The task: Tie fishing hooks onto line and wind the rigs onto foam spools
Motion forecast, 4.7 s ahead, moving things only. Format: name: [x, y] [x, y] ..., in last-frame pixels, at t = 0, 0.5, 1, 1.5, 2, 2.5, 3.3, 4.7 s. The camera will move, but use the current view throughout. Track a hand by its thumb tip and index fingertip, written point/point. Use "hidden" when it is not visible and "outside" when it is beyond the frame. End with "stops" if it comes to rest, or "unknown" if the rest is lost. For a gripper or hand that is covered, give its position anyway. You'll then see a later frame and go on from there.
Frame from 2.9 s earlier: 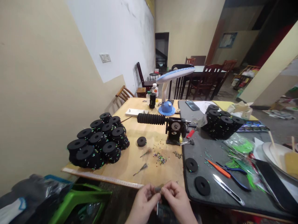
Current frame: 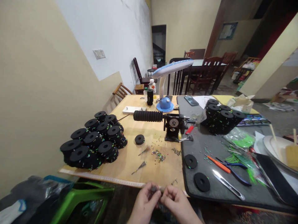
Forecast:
white-stemmed bundle of wire-threaded line stoppers: [155, 190] [155, 191] [156, 193] [157, 193] [155, 194] [155, 192] [144, 185] [141, 186]
left hand: [162, 191]/[159, 194] [162, 192]/[159, 195] [162, 192]/[160, 198] [164, 193]/[161, 198] [164, 194]/[161, 196] [166, 192]/[161, 196] [153, 180]/[152, 179] [153, 184]/[151, 184]
right hand: [160, 197]/[166, 202] [160, 196]/[167, 201] [161, 189]/[166, 196] [162, 188]/[165, 193] [167, 186]/[167, 192] [164, 186]/[166, 192] [169, 189]/[173, 194] [154, 187]/[156, 193]

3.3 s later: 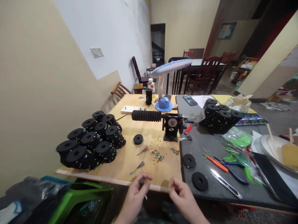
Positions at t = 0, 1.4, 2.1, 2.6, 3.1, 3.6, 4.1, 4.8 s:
white-stemmed bundle of wire-threaded line stoppers: [142, 185] [140, 187] [153, 187] [154, 188] [152, 187] [152, 185] [152, 186] [153, 188]
left hand: [152, 180]/[151, 180] [151, 185]/[149, 184] [159, 188]/[155, 188] [161, 189]/[157, 191] [159, 184]/[155, 188] [160, 185]/[156, 189] [159, 185]/[157, 187] [158, 188]/[157, 195]
right hand: [168, 189]/[171, 194] [152, 187]/[155, 193] [161, 182]/[162, 187] [158, 181]/[161, 187] [158, 183]/[163, 189] [153, 191]/[162, 196] [153, 190]/[162, 195] [156, 186]/[162, 190]

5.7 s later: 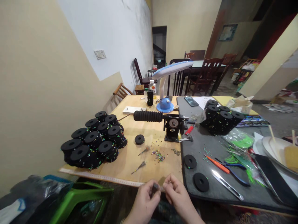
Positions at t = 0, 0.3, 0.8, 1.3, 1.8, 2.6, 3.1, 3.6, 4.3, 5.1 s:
white-stemmed bundle of wire-threaded line stoppers: [156, 188] [152, 189] [150, 182] [150, 187] [148, 183] [142, 185] [141, 183] [139, 178] [137, 172] [135, 166]
yellow-stemmed bundle of wire-threaded line stoppers: [141, 166] [141, 166] [141, 166] [141, 166] [141, 166] [141, 166] [141, 166] [141, 166] [141, 166] [149, 175]
left hand: [163, 190]/[160, 195] [162, 189]/[161, 194] [158, 180]/[158, 184] [157, 185]/[159, 185] [159, 178]/[156, 184] [154, 181]/[153, 188] [153, 180]/[150, 185] [151, 175]/[147, 181] [135, 159]/[137, 154] [152, 175]/[148, 178]
right hand: [162, 180]/[166, 187] [160, 185]/[163, 189] [165, 192]/[167, 196] [164, 183]/[167, 189] [162, 185]/[166, 191] [151, 182]/[150, 176] [157, 188]/[156, 190] [158, 184]/[161, 190] [164, 179]/[167, 186] [162, 178]/[163, 185]

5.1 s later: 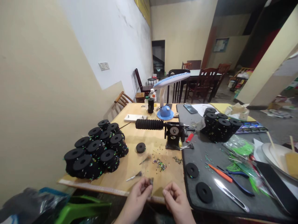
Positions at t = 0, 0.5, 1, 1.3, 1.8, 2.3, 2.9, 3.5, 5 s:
yellow-stemmed bundle of wire-threaded line stoppers: [151, 185] [158, 191] [158, 191] [156, 193] [156, 196] stops
left hand: [154, 185]/[150, 189] [162, 192]/[154, 198] [163, 193]/[158, 197] [164, 193]/[162, 196] [162, 193]/[159, 198] [161, 193]/[159, 199] [161, 193]/[159, 198] [163, 195]/[160, 201] [160, 197]/[158, 204]
right hand: [164, 188]/[165, 196] [160, 188]/[161, 195] [161, 188]/[161, 195] [163, 189]/[164, 196] [163, 196]/[165, 205] [161, 195]/[164, 204] [160, 194]/[164, 203] [163, 192]/[165, 201] [162, 198]/[164, 208]

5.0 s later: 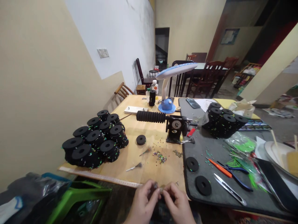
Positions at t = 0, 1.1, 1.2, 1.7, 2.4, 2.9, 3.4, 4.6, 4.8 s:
yellow-stemmed bundle of wire-threaded line stoppers: [155, 189] [157, 189] [157, 189] [157, 189] [158, 189] [160, 191] [158, 191] [155, 207] [157, 212]
left hand: [160, 188]/[158, 194] [161, 190]/[160, 196] [161, 190]/[160, 195] [160, 190]/[159, 196] [160, 190]/[160, 197] [162, 192]/[161, 200] [166, 193]/[162, 197] [157, 206]/[161, 209] [156, 210]/[161, 213]
right hand: [162, 189]/[163, 198] [164, 188]/[164, 196] [163, 188]/[164, 197] [162, 190]/[163, 198] [163, 189]/[163, 196] [166, 186]/[165, 195] [169, 182]/[168, 190] [164, 208]/[163, 215] [164, 211]/[162, 219]

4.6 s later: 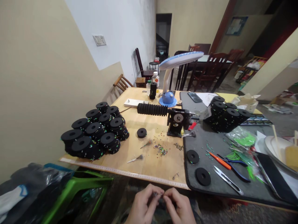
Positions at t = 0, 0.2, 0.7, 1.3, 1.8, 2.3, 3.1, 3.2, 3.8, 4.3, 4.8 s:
yellow-stemmed bundle of wire-threaded line stoppers: [157, 196] [159, 200] [160, 203] [160, 204] [161, 205] [161, 205] [160, 205] [160, 205] [161, 205] [161, 204] hidden
left hand: [159, 195]/[163, 197] [158, 199]/[162, 202] [158, 200]/[164, 202] [157, 204]/[164, 203] [158, 206]/[165, 206] [158, 205]/[164, 205] [156, 205]/[163, 204] [156, 205]/[163, 204] stops
right hand: [165, 196]/[164, 203] [165, 199]/[163, 206] [166, 201]/[164, 208] [166, 201]/[165, 208] [166, 201]/[166, 208] [167, 196]/[168, 205] [166, 202]/[166, 210] [166, 202]/[166, 210] [166, 200]/[166, 209] [166, 199]/[166, 208] [166, 202]/[167, 211]

